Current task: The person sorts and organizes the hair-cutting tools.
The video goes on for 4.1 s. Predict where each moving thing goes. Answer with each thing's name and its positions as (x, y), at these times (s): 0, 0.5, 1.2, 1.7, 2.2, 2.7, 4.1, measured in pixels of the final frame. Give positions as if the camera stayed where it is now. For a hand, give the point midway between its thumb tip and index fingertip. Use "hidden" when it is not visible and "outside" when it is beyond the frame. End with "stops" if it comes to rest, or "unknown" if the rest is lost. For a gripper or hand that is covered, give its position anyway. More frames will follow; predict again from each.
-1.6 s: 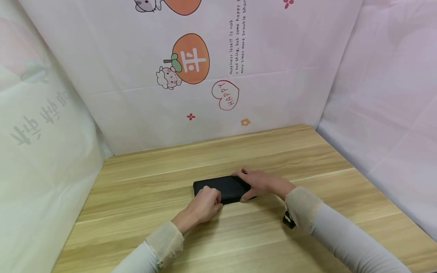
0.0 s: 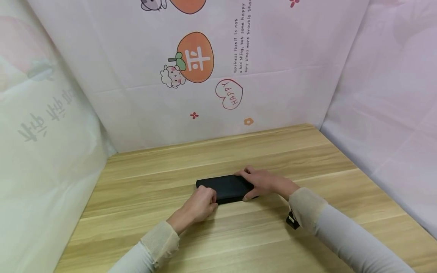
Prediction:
left hand: (220, 205) (215, 205) (211, 206) (211, 206) (210, 206) (208, 205) (200, 203)

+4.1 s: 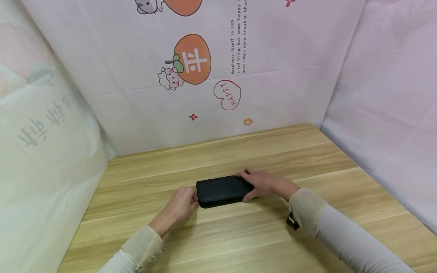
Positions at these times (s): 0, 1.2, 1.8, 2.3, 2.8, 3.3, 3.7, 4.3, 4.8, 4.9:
left hand: (199, 204) (197, 201) (196, 201) (196, 200) (197, 198) (197, 197) (197, 196) stops

